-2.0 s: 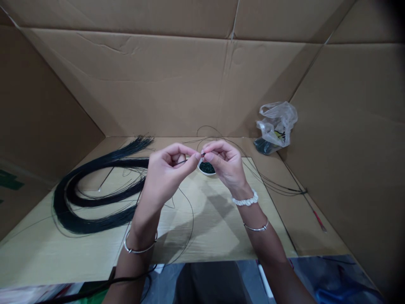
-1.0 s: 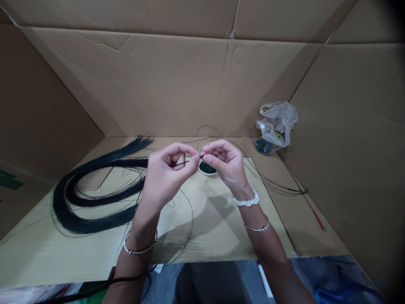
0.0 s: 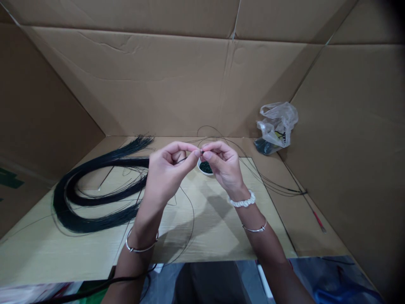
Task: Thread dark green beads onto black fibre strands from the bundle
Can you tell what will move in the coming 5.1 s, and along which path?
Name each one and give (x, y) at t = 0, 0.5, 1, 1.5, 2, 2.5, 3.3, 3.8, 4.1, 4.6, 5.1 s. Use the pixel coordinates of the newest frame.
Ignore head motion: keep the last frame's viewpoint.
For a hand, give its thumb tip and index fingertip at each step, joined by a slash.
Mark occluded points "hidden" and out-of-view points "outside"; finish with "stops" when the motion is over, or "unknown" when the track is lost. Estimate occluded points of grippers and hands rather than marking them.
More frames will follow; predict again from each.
dark green bead: (202, 152) (201, 151) (201, 151) (203, 150) (204, 152) (204, 151) (206, 153) (210, 160) (213, 158) (212, 163) (211, 160)
left hand: (201, 151)/(198, 154) (201, 150)/(198, 154) (202, 149)/(197, 153) (204, 148)/(195, 155) (206, 152)/(197, 156) (205, 152)/(197, 156) (206, 154)/(198, 157) (207, 164)/(201, 164) (206, 163)/(200, 163) (209, 165)/(210, 161) (205, 156)/(204, 155)
right hand: (201, 155)/(203, 150) (201, 152)/(203, 149) (200, 153)/(204, 146) (203, 152)/(208, 139) (204, 153)/(208, 150) (205, 152)/(207, 150) (207, 152)/(208, 149) (211, 162)/(214, 158) (214, 159)/(218, 157) (214, 166)/(209, 164) (208, 154)/(203, 157)

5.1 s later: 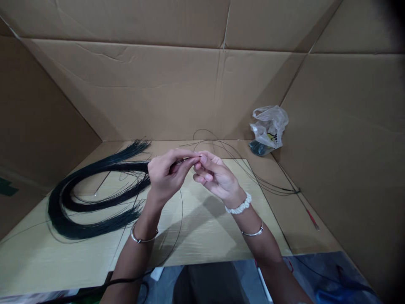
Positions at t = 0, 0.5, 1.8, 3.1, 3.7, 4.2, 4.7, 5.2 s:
thin black fibre strand: (182, 213) (189, 214) (187, 215) (188, 217) stops
left hand: (198, 158)/(197, 156) (200, 158)/(197, 160) (200, 165)/(196, 166) (194, 162)/(191, 164) (199, 160)/(195, 164) stops
right hand: (200, 156)/(197, 158) (203, 158)/(202, 157) (202, 164)/(201, 161) (203, 165)/(202, 162) (204, 158)/(202, 159) (204, 156)/(202, 155) (206, 153)/(204, 156) (211, 150)/(210, 157)

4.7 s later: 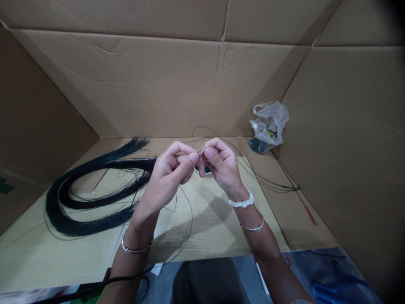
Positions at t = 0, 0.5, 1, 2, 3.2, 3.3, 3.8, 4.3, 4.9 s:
left hand: (200, 155)/(195, 160) (201, 156)/(195, 162) (201, 158)/(193, 164) (204, 156)/(195, 165) (203, 158)/(194, 165) (203, 157)/(194, 164) (208, 157)/(197, 163) (206, 156)/(200, 159) (204, 153)/(200, 157)
right hand: (204, 150)/(203, 153) (210, 147)/(208, 154) (207, 150)/(207, 156) (208, 149)/(207, 153) (205, 152)/(207, 155) (205, 153)/(206, 156) (205, 155)/(205, 157) (207, 152)/(207, 158) (213, 145)/(212, 152)

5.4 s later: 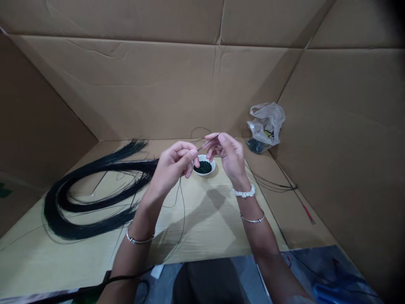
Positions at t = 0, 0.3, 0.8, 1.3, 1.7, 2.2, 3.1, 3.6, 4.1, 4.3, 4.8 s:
left hand: (200, 150)/(197, 153) (200, 151)/(197, 153) (201, 151)/(197, 153) (200, 151)/(197, 152) (197, 146)/(199, 147) (204, 152)/(205, 158) (193, 141)/(199, 154) (196, 149)/(195, 153) (197, 149)/(192, 153) (198, 151)/(192, 154) (199, 155)/(194, 159)
right hand: (221, 134)/(207, 138) (226, 130)/(210, 136) (221, 131)/(207, 136) (225, 129)/(205, 137) (212, 137)/(204, 140) (212, 137)/(205, 142) (198, 147)/(194, 152) (202, 161)/(200, 164) unknown

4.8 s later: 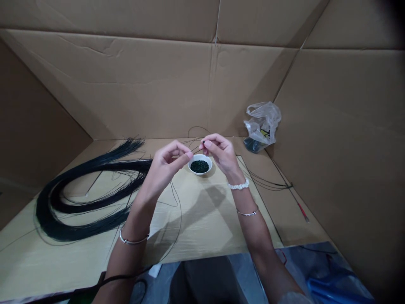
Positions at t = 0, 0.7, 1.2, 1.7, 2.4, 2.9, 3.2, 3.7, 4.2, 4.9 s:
thin black fibre strand: (181, 211) (183, 217) (180, 217) (180, 217) stops
dark green bead: (203, 144) (206, 155) (207, 157) (207, 158) (206, 158) (206, 157) (205, 157) (204, 155) (204, 156) (204, 161)
left hand: (194, 155)/(190, 158) (193, 162)/(185, 170) (194, 163)/(184, 173) (192, 162)/(182, 173) (190, 163)/(182, 174) (192, 163)/(182, 174) (192, 163)/(182, 173) (191, 163)/(182, 173) (191, 163)/(183, 173) (196, 168)/(184, 177)
right hand: (204, 143)/(202, 143) (204, 157)/(206, 154) (205, 161)/(207, 156) (204, 162)/(209, 157) (203, 163)/(207, 157) (202, 163)/(207, 157) (202, 162)/(207, 156) (202, 159)/(206, 155) (201, 161)/(206, 155) (202, 167)/(203, 159)

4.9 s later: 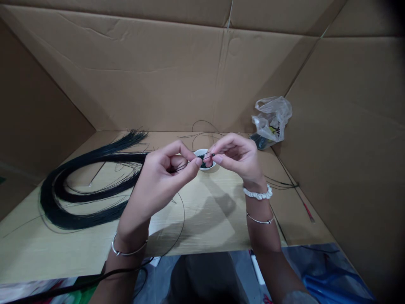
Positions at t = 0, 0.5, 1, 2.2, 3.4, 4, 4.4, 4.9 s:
left hand: (205, 161)/(191, 171) (203, 163)/(192, 173) (203, 164)/(194, 174) (202, 164)/(194, 175) (205, 166)/(196, 175) (207, 167)/(199, 176) (208, 167)/(199, 176) (205, 165)/(199, 171)
right hand: (211, 161)/(212, 153) (210, 160)/(210, 153) (210, 161)/(210, 153) (210, 161)/(210, 154) (211, 167)/(208, 162) (211, 171)/(208, 161) (210, 166)/(210, 164) (209, 162)/(209, 162)

